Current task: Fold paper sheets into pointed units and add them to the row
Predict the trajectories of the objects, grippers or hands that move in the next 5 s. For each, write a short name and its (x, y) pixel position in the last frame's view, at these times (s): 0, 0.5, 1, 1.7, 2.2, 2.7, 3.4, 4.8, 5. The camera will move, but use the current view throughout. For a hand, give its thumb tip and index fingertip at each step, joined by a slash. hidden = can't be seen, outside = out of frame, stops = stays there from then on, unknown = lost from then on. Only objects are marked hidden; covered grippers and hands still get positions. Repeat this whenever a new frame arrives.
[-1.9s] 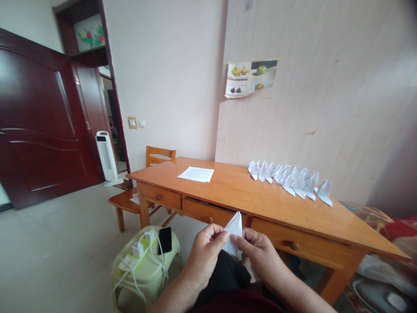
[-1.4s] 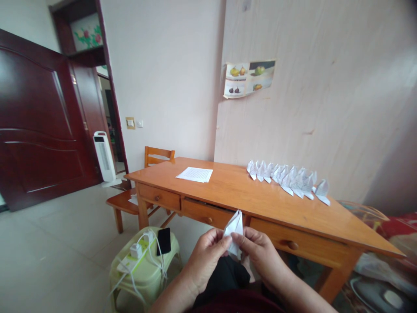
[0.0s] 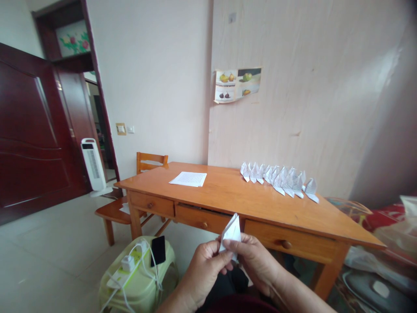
white folded paper unit: (231, 235) (232, 236) (233, 234) (237, 234) (234, 238) (232, 238) (222, 229) stops
left hand: (234, 247)/(235, 257) (235, 250)/(235, 262) (235, 250)/(238, 261) (235, 250)/(235, 266) (234, 250)/(236, 267) (232, 248)/(236, 264) (222, 240)/(228, 250) (215, 234)/(229, 245) (213, 234)/(224, 243)
right hand: (226, 242)/(223, 250) (228, 239)/(222, 243) (227, 243)/(221, 246) (230, 238)/(223, 239) (247, 212)/(239, 212) unknown

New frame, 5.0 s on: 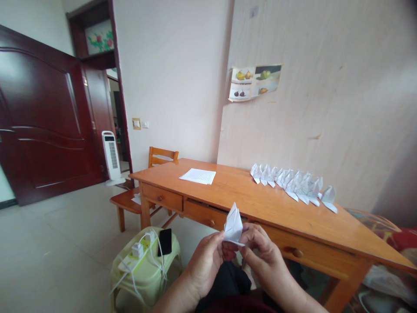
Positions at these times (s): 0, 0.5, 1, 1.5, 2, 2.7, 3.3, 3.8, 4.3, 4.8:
white folded paper unit: (233, 229) (231, 237) (230, 239) (230, 239) (233, 244) (235, 247) (236, 250) (238, 251) (238, 249) (233, 253)
left hand: (223, 232)/(233, 242) (225, 232)/(230, 232) (226, 234)/(226, 232) (226, 234)/(228, 236) (230, 240)/(232, 235) (233, 244)/(232, 233) (234, 243)/(233, 237) (232, 241)/(232, 241) (230, 241)/(230, 239) (230, 238)/(228, 244)
right hand: (240, 247)/(242, 251) (240, 252)/(238, 254) (239, 253)/(238, 256) (247, 252)/(242, 246) (246, 240)/(243, 234) (242, 243)/(237, 242) (242, 241)/(239, 244) (242, 240)/(243, 247) (243, 240)/(243, 249) (239, 242)/(243, 255)

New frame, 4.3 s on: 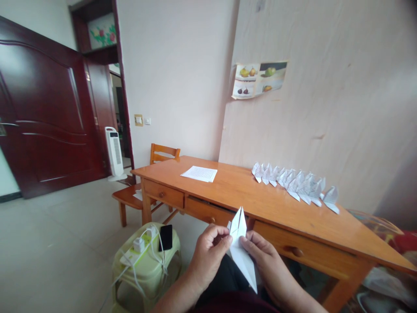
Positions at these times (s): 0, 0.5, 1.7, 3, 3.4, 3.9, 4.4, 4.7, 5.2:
white folded paper unit: (239, 246) (234, 250) (235, 252) (248, 253) (250, 254) (251, 256) stops
left hand: (231, 239)/(231, 237) (232, 236)/(229, 241) (235, 238)/(235, 238) (249, 239)/(248, 237) (251, 241)/(250, 239) (252, 242)/(250, 239) (252, 245)/(251, 242) stops
right hand: (244, 237)/(244, 247) (240, 239)/(243, 253) (242, 237)/(242, 247) (260, 240)/(259, 252) (263, 244)/(262, 253) (264, 243)/(262, 254) (264, 244)/(264, 258) (265, 245)/(264, 259) (259, 244)/(260, 255)

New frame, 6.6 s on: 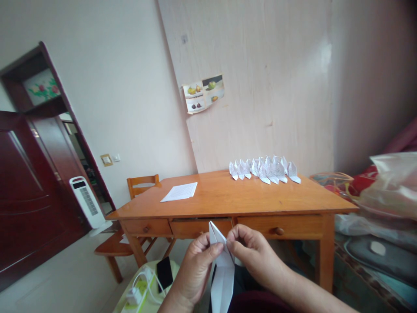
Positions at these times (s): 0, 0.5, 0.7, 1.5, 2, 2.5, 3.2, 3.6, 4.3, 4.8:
white folded paper unit: (223, 263) (224, 262) (224, 262) (224, 263) (224, 262) (225, 263) (223, 264) (222, 263) (218, 264) (214, 265)
left hand: (221, 246)/(225, 241) (222, 246)/(226, 241) (224, 246)/(227, 242) (223, 245)/(227, 241) (221, 243)/(222, 239) (223, 246)/(225, 242) (223, 245)/(225, 241) (223, 243)/(224, 242) (219, 243)/(221, 241) (215, 243)/(216, 242)
right hand: (227, 241)/(233, 249) (227, 241)/(234, 248) (228, 242)/(235, 248) (229, 241)/(234, 249) (228, 241)/(232, 250) (227, 242)/(232, 251) (227, 244)/(232, 253) (228, 245)/(231, 253) (223, 244)/(227, 252) (220, 246)/(224, 252)

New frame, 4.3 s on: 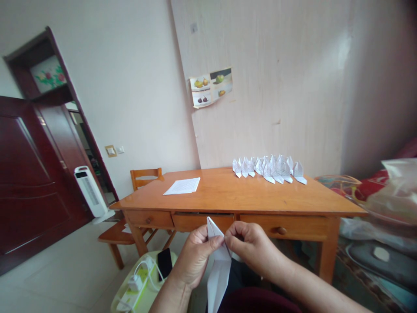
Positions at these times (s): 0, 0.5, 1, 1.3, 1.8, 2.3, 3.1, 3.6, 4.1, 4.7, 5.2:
white folded paper unit: (221, 258) (217, 259) (202, 258) (197, 256) (199, 256) (202, 257) (208, 261) (209, 259) (210, 259) (216, 251) (217, 246)
left hand: (223, 239)/(224, 236) (219, 238)/(219, 237) (206, 238)/(208, 235) (198, 233)/(199, 235) (199, 231)/(200, 232) (202, 232)/(203, 233) (208, 240)/(206, 240) (207, 235)/(207, 238) (207, 235)/(210, 235) (198, 227)/(208, 240) (209, 236)/(210, 240)
right hand: (226, 240)/(230, 247) (223, 241)/(227, 248) (215, 242)/(212, 249) (207, 243)/(207, 250) (205, 242)/(209, 251) (208, 243)/(212, 253) (212, 244)/(216, 256) (211, 243)/(218, 257) (214, 238)/(219, 250) (217, 234)/(224, 247) (221, 229)/(225, 239)

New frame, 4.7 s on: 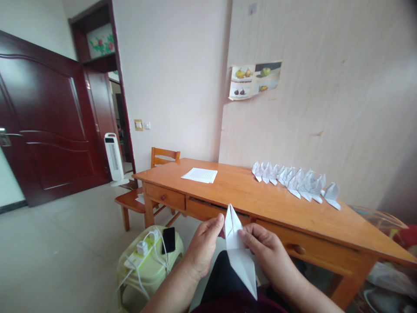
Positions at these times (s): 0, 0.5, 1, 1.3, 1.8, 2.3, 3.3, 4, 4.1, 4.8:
white folded paper unit: (237, 247) (239, 242) (239, 245) (245, 248) (244, 253) (244, 254) (244, 255) stops
left hand: (224, 218)/(230, 233) (234, 230)/(232, 234) (236, 233)/(234, 238) (235, 230)/(234, 236) (233, 231)/(232, 237) (233, 235)/(234, 238) (234, 236)/(235, 237) stops
right hand: (241, 231)/(245, 246) (246, 227)/(246, 238) (241, 234)/(241, 236) (243, 231)/(239, 234) (240, 234)/(235, 239) (240, 236)/(234, 242) (240, 237)/(236, 243) (240, 238)/(233, 244) stops

